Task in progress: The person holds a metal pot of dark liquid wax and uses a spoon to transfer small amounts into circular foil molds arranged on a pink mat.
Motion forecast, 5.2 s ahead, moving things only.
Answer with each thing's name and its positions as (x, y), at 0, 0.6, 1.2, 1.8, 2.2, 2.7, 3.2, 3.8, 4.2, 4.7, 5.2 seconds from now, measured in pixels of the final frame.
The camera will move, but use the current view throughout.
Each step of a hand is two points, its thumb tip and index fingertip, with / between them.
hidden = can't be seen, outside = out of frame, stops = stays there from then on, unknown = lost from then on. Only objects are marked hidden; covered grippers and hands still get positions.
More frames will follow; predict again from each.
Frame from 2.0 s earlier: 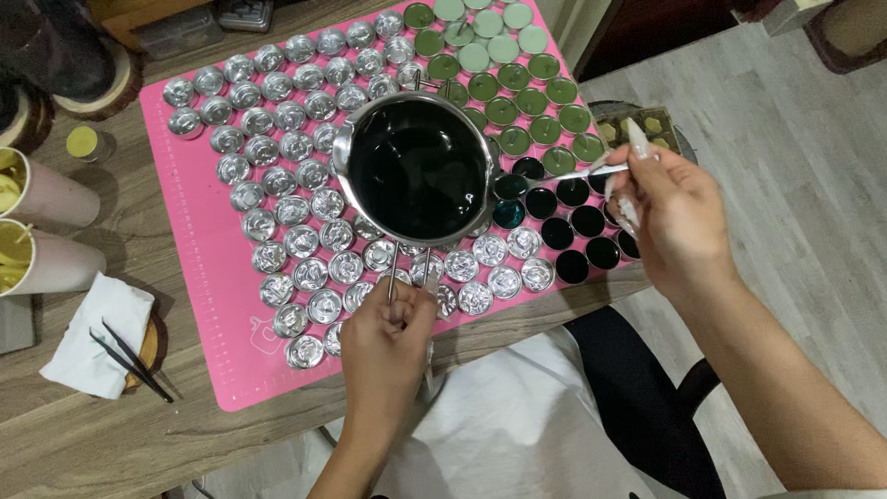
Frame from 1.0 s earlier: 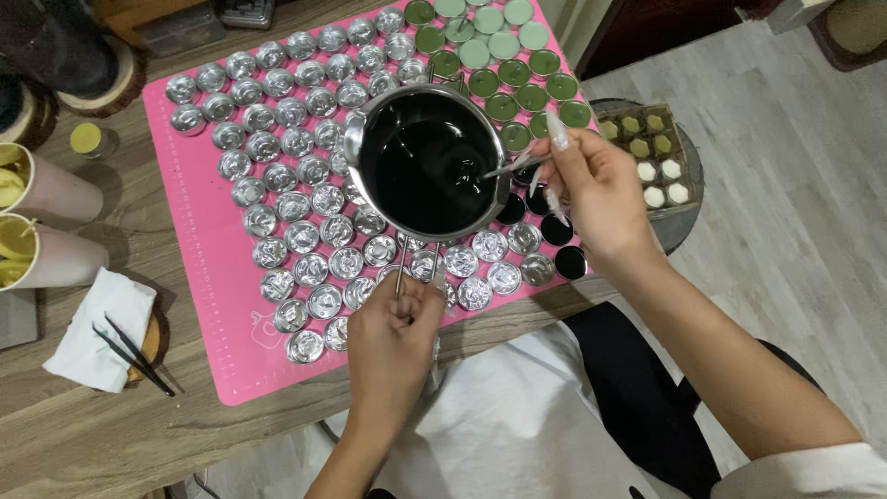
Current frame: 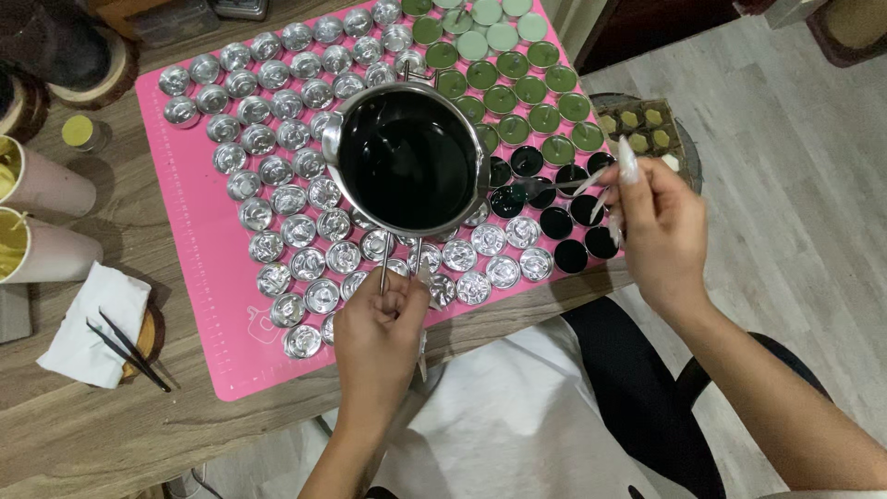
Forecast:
metal melting pot: (409, 159) (418, 162) (412, 159) (397, 156) (383, 154) (388, 155) (385, 156) (378, 155) (379, 157) (386, 159) (373, 156)
metal spoon: (568, 184) (529, 155) (553, 167) (571, 178) (533, 160) (481, 128) (481, 152) (530, 162) (495, 134) (478, 155) (523, 164)
left hand: (425, 279)/(414, 311) (429, 280)/(417, 312) (425, 281)/(417, 307) (415, 277)/(402, 307) (406, 275)/(398, 305) (408, 279)/(398, 309) (407, 276)/(400, 305) (401, 276)/(393, 304) (402, 277)/(392, 306) (406, 280)/(402, 301) (400, 277)/(392, 300)
right hand: (628, 169)/(602, 183) (561, 137)/(540, 145) (633, 135)/(605, 152) (644, 153)/(620, 168) (593, 147)/(567, 159) (534, 96)/(510, 113) (535, 117)/(512, 137) (581, 140)/(558, 156) (557, 118)/(534, 125) (540, 122)/(519, 138) (580, 138)/(556, 152)

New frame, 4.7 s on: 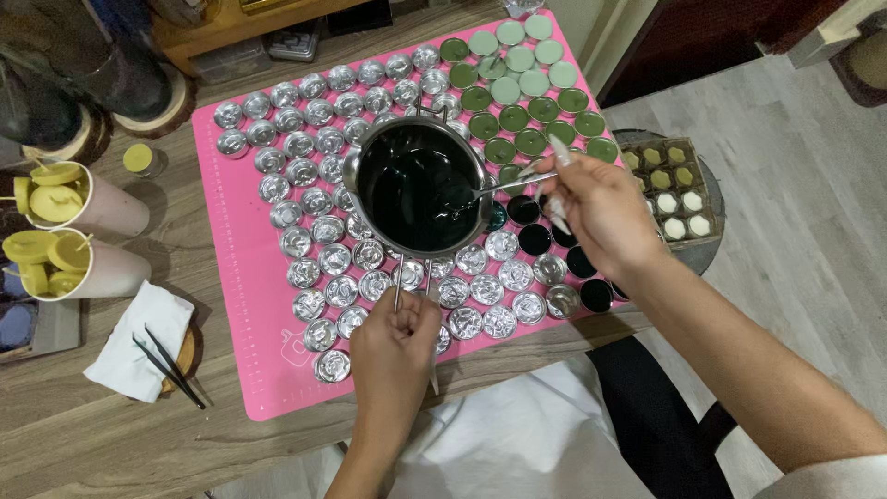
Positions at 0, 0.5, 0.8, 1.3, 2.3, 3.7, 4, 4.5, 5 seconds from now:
metal melting pot: (419, 187) (407, 184) (409, 182) (420, 184) (407, 183) (403, 180) (403, 181) (421, 193) (438, 198)
metal spoon: (504, 186) (547, 195) (547, 184) (502, 187) (554, 182) (549, 195) (564, 212) (546, 179) (516, 203)
left hand: (432, 300)/(426, 321) (426, 297)/(418, 319) (426, 296)/(418, 322) (433, 297)/(425, 323) (427, 295)/(416, 324) (421, 292)/(409, 323) (420, 296)/(409, 325) (430, 313)/(425, 331) (441, 319)/(436, 335)
right hand: (565, 156)/(544, 171) (603, 172)/(580, 185) (592, 180)/(575, 184) (543, 156)/(520, 175) (603, 172)/(580, 178) (615, 170)/(593, 182) (625, 188)/(601, 200) (610, 169)/(584, 174) (573, 174)/(553, 187)

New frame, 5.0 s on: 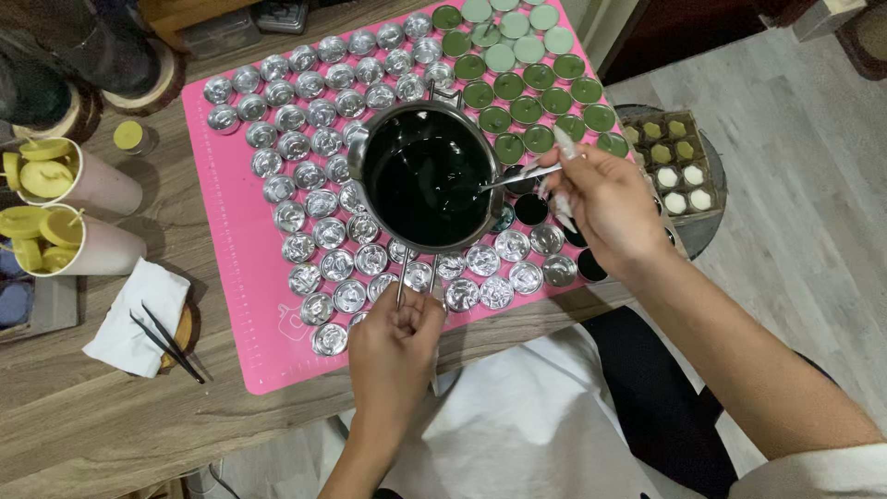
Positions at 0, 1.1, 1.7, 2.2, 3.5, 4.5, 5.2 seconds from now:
metal spoon: (510, 180) (508, 163) (534, 173) (556, 200) (558, 194) (535, 173) (560, 195)
right hand: (569, 149)/(548, 163) (557, 148)/(536, 153) (603, 147)/(581, 159) (598, 196)/(583, 193) (617, 174)/(593, 186) (603, 143)/(583, 155) (613, 185)/(592, 191)

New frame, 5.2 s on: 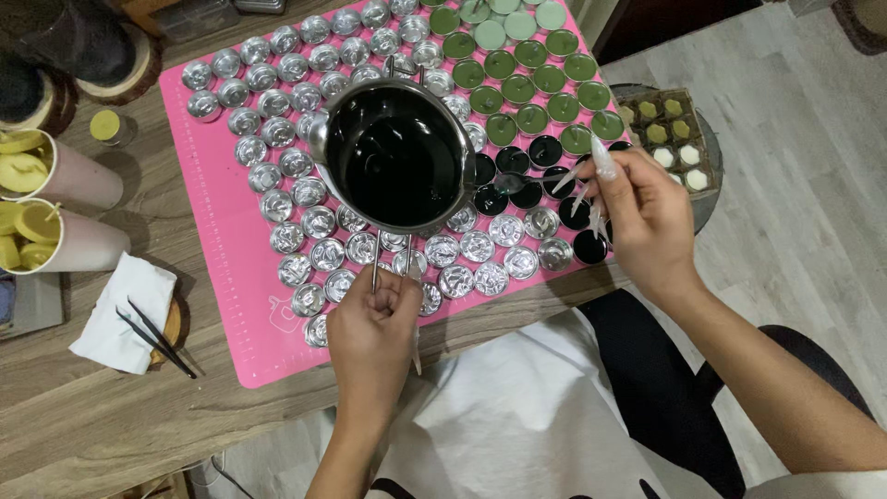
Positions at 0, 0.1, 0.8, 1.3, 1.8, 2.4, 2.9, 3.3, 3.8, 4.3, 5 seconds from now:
metal melting pot: (396, 155) (397, 156) (449, 156) (461, 160) (457, 162) (470, 166) (457, 163) (458, 163) (470, 166) (458, 163) (466, 163)
metal spoon: (549, 177) (554, 169) (535, 170) (604, 191) (607, 193) (557, 185) (601, 206) (590, 171) (554, 182) (604, 202) (554, 177)
left hand: (413, 280)/(405, 303) (414, 280)/(404, 305) (450, 288)/(441, 311) (458, 289)/(448, 306) (455, 289)/(443, 314) (463, 295)/(454, 307) (457, 289)/(445, 311) (458, 289)/(446, 310) (463, 295)/(454, 309) (457, 288)/(445, 311) (462, 294)/(450, 310)
right hand: (602, 166)/(582, 173) (615, 156)/(592, 167) (599, 140)/(571, 156) (684, 166)/(657, 181) (680, 191)/(649, 197) (629, 162)/(602, 174) (672, 187)/(639, 197) (673, 162)/(640, 169) (628, 154)/(601, 168) (679, 180)/(646, 192) (607, 155)/(579, 171)

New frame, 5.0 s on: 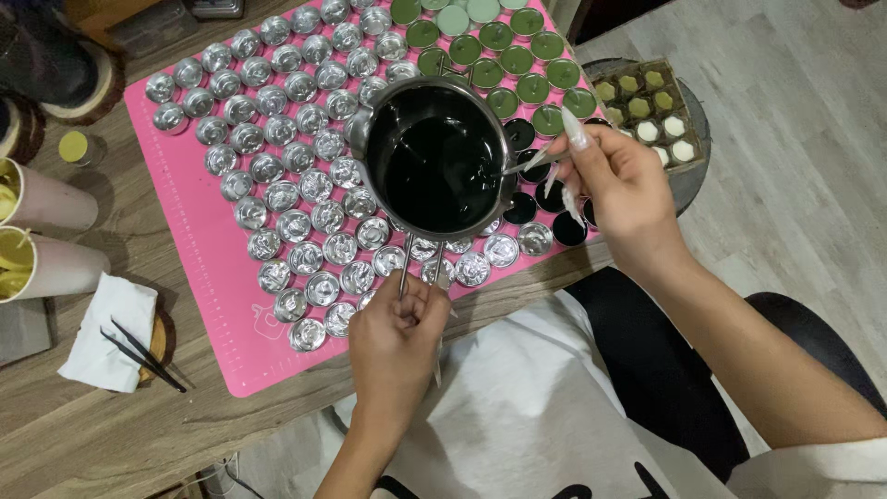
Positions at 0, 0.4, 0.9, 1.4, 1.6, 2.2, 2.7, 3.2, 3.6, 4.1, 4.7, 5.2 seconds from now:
metal melting pot: (437, 157) (428, 155) (422, 154) (434, 154) (433, 155) (412, 152) (408, 166) (402, 171) (395, 169) (396, 169) (410, 173) (394, 169)
metal spoon: (527, 165) (563, 170) (571, 188) (530, 157) (527, 166) (572, 187) (515, 146) (494, 169) (543, 187) (530, 162) (508, 173) (542, 188)
left hand: (442, 290)/(432, 307) (437, 286)/(427, 308) (432, 283)/(426, 302) (438, 287)/(432, 304) (437, 289)/(429, 306) (421, 286)/(418, 303) (420, 301)/(412, 316) (415, 298)/(409, 318) (409, 295)/(404, 314) (411, 297)/(403, 318) (418, 303)/(412, 320) (410, 298)/(404, 312)
right hand: (578, 139)/(551, 157) (640, 144)/(613, 158) (624, 178)/(605, 185) (580, 127)/(552, 145) (599, 131)/(574, 146) (640, 173)/(614, 181) (590, 129)/(563, 135) (553, 131)/(530, 149) (609, 150)/(581, 167) (605, 142)/(577, 154) (571, 137)/(547, 153) (610, 162)/(584, 177)

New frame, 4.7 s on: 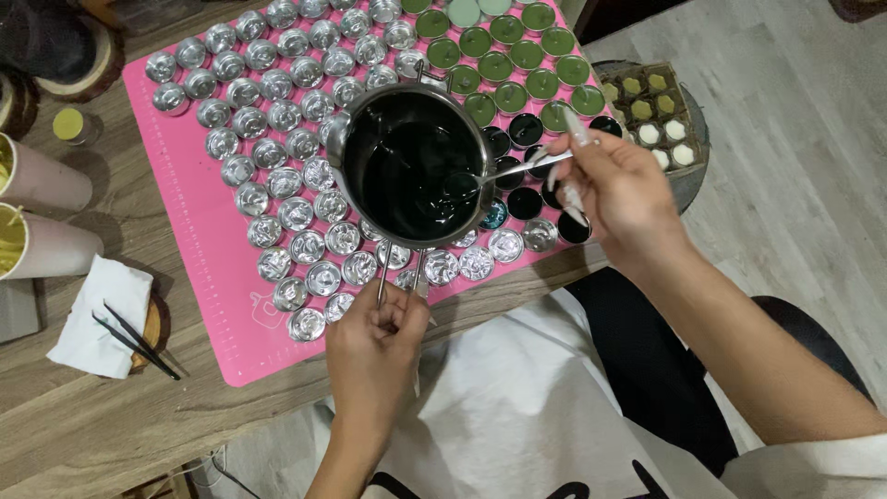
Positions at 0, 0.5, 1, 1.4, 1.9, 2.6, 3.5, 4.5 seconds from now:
metal melting pot: (416, 165) (400, 160) (400, 160) (406, 161) (392, 158) (400, 160) (393, 154) (402, 158)
metal spoon: (516, 169) (549, 185) (537, 155) (495, 169) (548, 186) (492, 159) (545, 189) (548, 177)
left hand: (420, 298)/(414, 314) (412, 292)/(406, 307) (411, 290)/(405, 305) (413, 295)/(409, 308) (405, 292)/(398, 313) (411, 293)/(400, 312) (406, 285)/(400, 307) (409, 294)/(405, 309)
right hand: (580, 134)/(556, 150) (619, 161)/(592, 176) (614, 142)/(585, 149) (547, 138)/(521, 154) (613, 155)/(585, 171) (532, 130)/(507, 150) (598, 182)/(580, 186) (623, 142)/(594, 161)

